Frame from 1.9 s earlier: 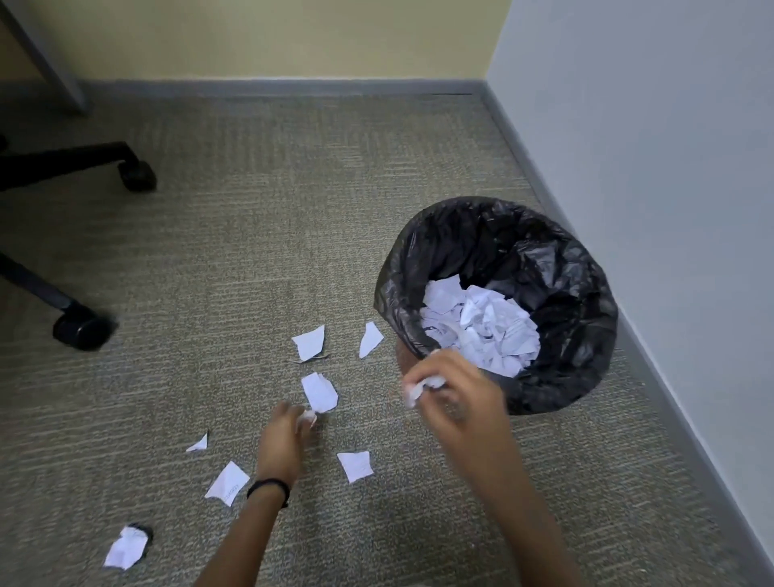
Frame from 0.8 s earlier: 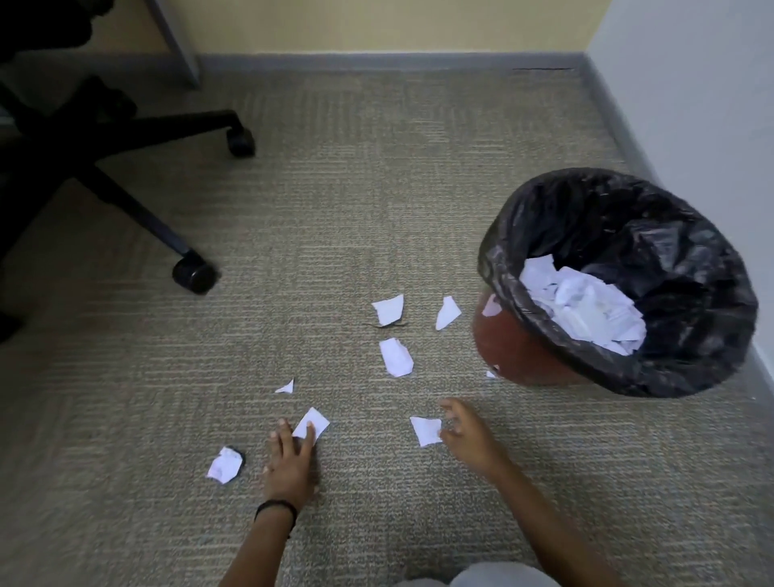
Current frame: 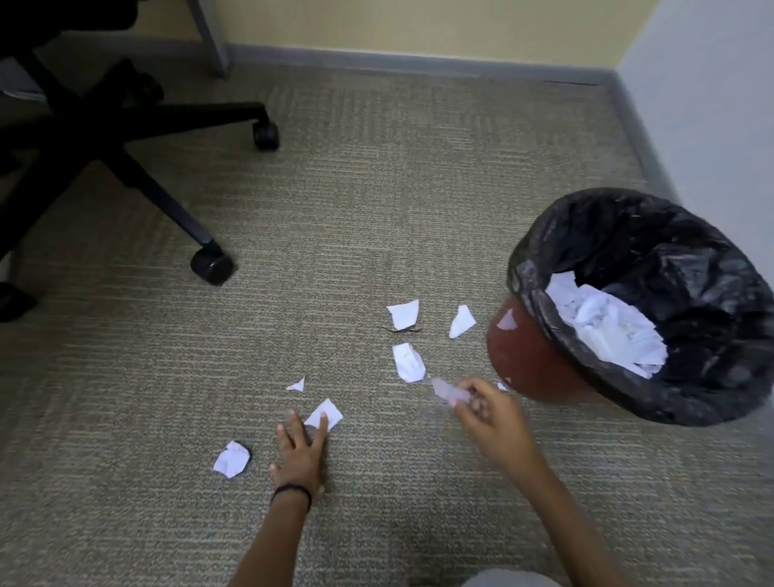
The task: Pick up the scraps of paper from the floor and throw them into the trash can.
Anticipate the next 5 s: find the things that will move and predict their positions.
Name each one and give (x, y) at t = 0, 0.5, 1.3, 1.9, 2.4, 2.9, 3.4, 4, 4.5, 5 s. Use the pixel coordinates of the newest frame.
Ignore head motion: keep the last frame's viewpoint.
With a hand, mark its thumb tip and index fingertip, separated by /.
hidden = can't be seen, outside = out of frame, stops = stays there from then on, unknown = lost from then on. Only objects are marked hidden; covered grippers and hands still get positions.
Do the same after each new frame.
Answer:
diamond-shaped paper scrap: (324, 415) (243, 425) (349, 387) hidden hidden hidden hidden hidden hidden hidden
crumpled white paper scrap: (231, 459) (264, 437) (334, 392) hidden hidden hidden hidden hidden hidden hidden
tiny triangular paper scrap: (296, 386) (296, 386) (296, 386) (296, 386) (296, 386) (296, 386) (296, 386) (296, 386) (296, 386) (390, 335)
four-cornered white paper scrap: (404, 315) (404, 315) (404, 315) (404, 315) (404, 315) (404, 315) (403, 311) (403, 318) (400, 332) (467, 259)
narrow paper strip: (405, 330) (405, 330) (405, 330) (405, 330) (405, 330) (405, 330) (386, 333) (387, 323) (387, 330) (442, 262)
left hand: (317, 480)/(320, 413) (267, 458)/(237, 422) (344, 398)/(350, 393) (584, 314)/(594, 258) (329, 410)/(302, 367) (334, 413)/(304, 368) (334, 415)/(305, 369) (333, 415)/(305, 369) (332, 414)/(305, 368) (316, 413)/(297, 384)
right hand: (454, 404)/(456, 406) (603, 325)/(667, 272) (534, 457)/(522, 443) (662, 308)/(680, 284) (484, 343)/(461, 338) (418, 334)/(398, 319) (401, 328)/(398, 292) (391, 335)/(405, 293) (403, 330)/(402, 325) (457, 273)/(462, 274)

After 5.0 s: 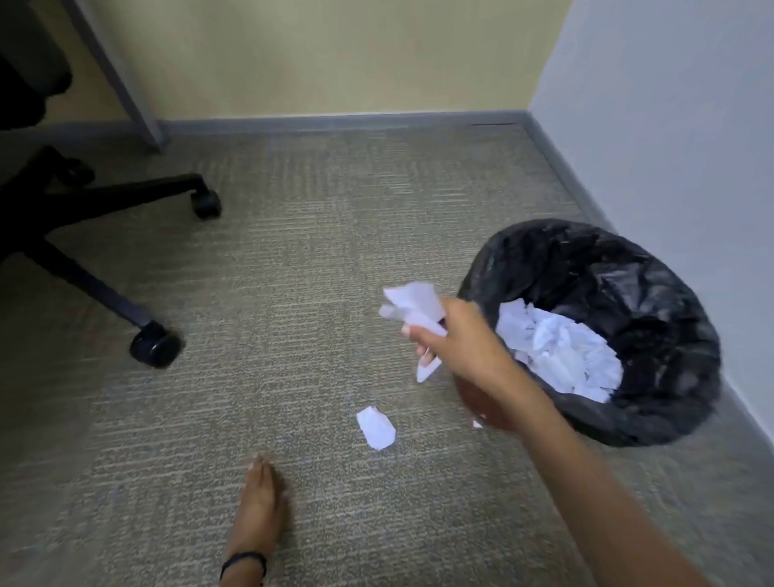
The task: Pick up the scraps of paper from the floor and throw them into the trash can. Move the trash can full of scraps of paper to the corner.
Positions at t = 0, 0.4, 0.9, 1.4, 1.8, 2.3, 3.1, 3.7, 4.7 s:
tiny triangular paper scrap: (355, 393) (459, 313) hidden hidden hidden hidden hidden hidden hidden
four-cornered white paper scrap: (417, 304) (590, 320) stops
narrow paper strip: (392, 312) (463, 327) (549, 344) (549, 344) (549, 344) (549, 344) (549, 344) (549, 344) hidden
oval white paper scrap: (376, 427) (376, 427) (376, 427) (383, 426) (391, 434) (394, 432) (447, 393) hidden (542, 326)
pointed white paper scrap: (427, 368) (427, 368) (427, 368) (427, 368) (427, 368) (427, 368) (427, 368) hidden (551, 272)
tiny white paper bit: (476, 424) (476, 424) (476, 424) (476, 424) (467, 425) (445, 429) hidden hidden hidden
left hand: (286, 493)/(262, 463) (464, 317)/(462, 285) (425, 347)/(423, 316) (391, 446)/(367, 409) (391, 438)/(372, 411) (383, 429)/(377, 409) (436, 395)/(434, 385) (420, 373)/(405, 360) (519, 250)/(511, 235)
right hand: (403, 327)/(406, 329) (593, 321)/(631, 253) (559, 422)/(544, 411) (481, 448)/(479, 421) (488, 430)/(481, 417) (450, 433)/(443, 420) outside outside (730, 432)/(712, 406)

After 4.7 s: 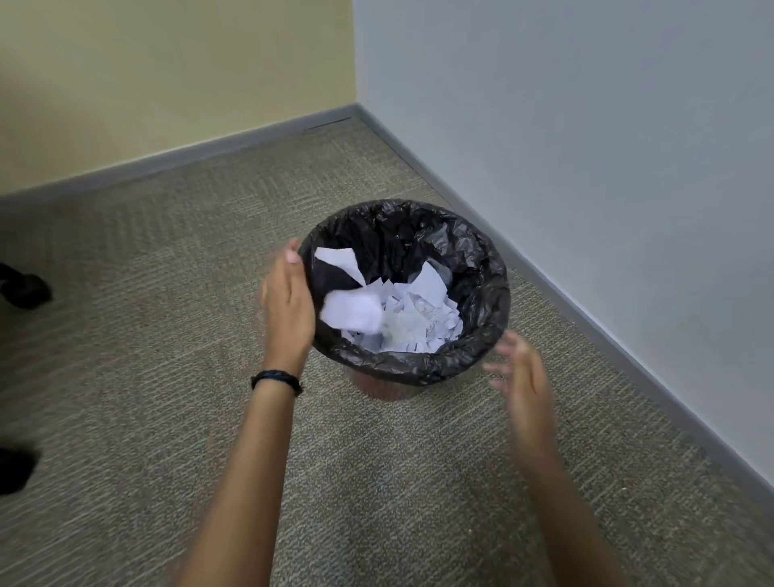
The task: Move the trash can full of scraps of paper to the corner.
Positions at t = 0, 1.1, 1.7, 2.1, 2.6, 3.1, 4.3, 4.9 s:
red trash can with black liner: (403, 297) (465, 443) hidden hidden hidden hidden outside outside
left hand: (298, 252)/(300, 238) (345, 509)/(307, 432) unknown
right hand: (512, 344)/(505, 327) (559, 523)/(595, 469) unknown

